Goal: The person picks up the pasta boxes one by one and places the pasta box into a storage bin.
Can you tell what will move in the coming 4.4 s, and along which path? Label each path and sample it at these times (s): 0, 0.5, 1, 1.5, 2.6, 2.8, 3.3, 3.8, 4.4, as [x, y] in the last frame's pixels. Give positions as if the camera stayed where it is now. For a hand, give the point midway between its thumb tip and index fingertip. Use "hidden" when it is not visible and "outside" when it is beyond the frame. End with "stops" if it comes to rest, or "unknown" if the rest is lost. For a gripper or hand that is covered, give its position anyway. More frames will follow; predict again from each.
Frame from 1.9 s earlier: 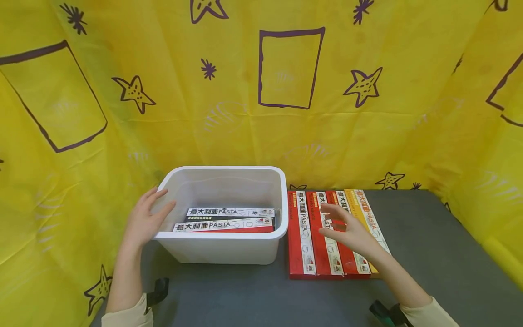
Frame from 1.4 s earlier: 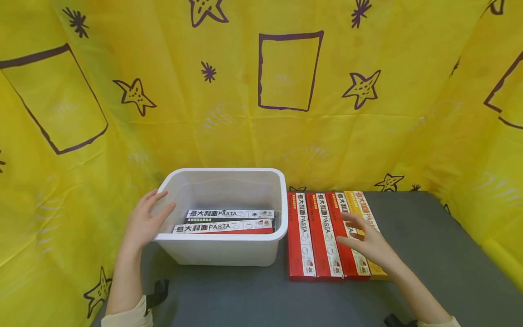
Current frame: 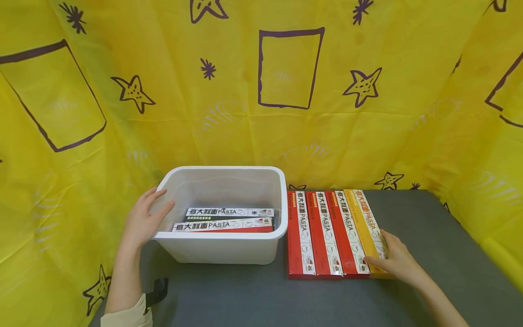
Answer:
yellow pasta box: [366, 229] [366, 229] [366, 229] [366, 226] [370, 224] [370, 224] [372, 218] [365, 208] [346, 197]
right hand: [372, 246] [373, 249] [371, 250] [373, 256] [384, 245] [385, 243] [388, 239] [383, 228] [365, 217]

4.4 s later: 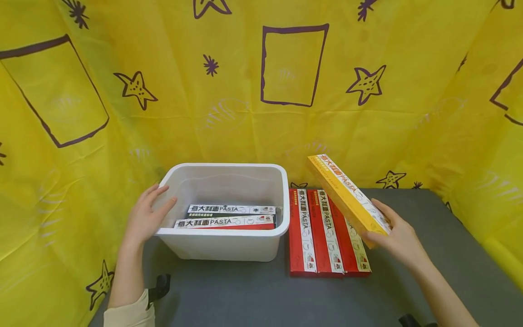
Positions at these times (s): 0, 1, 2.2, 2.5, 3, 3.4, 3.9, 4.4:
yellow pasta box: [348, 195] [309, 184] [252, 194] [247, 197] [239, 200] [230, 206] stops
right hand: [367, 215] [330, 205] [275, 195] [266, 193] [255, 192] [260, 187] [291, 193] [319, 211]

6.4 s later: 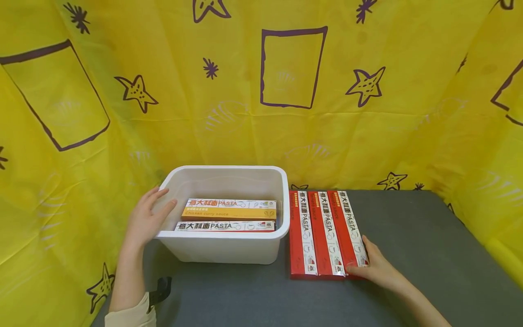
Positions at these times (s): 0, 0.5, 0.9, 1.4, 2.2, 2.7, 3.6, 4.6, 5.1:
red pasta box: [347, 230] [347, 229] [347, 229] [347, 228] [345, 227] [348, 226] [348, 223] [343, 215] [332, 206]
right hand: [354, 253] [351, 253] [351, 254] [352, 255] [356, 255] [359, 250] [364, 243] [367, 234] [360, 224]

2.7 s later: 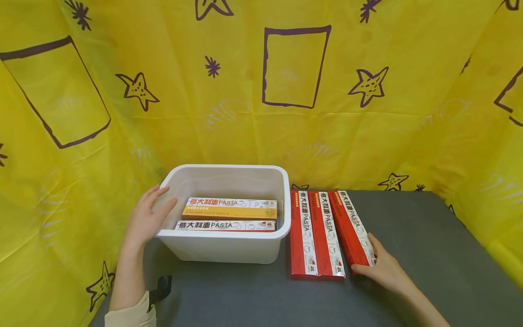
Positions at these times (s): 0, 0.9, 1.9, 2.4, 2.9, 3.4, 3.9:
red pasta box: [352, 228] [354, 226] [353, 217] [344, 208] [333, 195] [314, 189] [287, 193]
right hand: [360, 251] [365, 244] [368, 235] [361, 225] [354, 214] [339, 206] [311, 204]

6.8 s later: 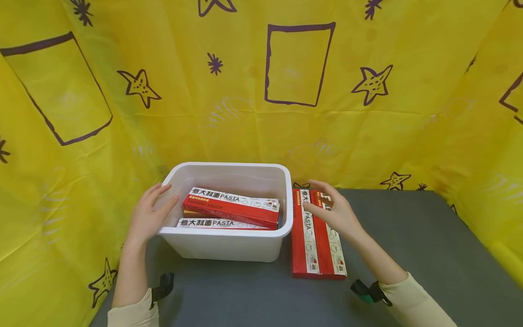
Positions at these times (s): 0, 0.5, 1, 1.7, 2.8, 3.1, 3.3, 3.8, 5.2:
red pasta box: [326, 232] [326, 232] [326, 232] [326, 232] [326, 229] [325, 229] [327, 228] [327, 228] [334, 225]
right hand: [305, 193] [322, 210] [327, 228] [329, 245] [326, 249] [325, 249] [329, 249] [329, 252] [342, 238]

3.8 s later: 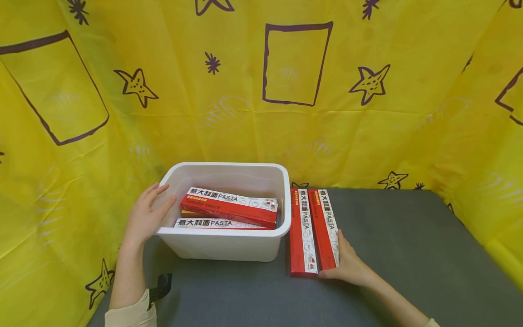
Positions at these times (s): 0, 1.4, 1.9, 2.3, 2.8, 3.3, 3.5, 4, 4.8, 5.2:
red pasta box: [325, 227] [332, 224] [335, 217] [334, 210] [327, 197] [310, 192] [299, 195] [266, 218] [256, 210] [240, 215]
right hand: [327, 251] [340, 237] [348, 231] [348, 224] [345, 212] [334, 207] [325, 206] [301, 202] [278, 187] [262, 186]

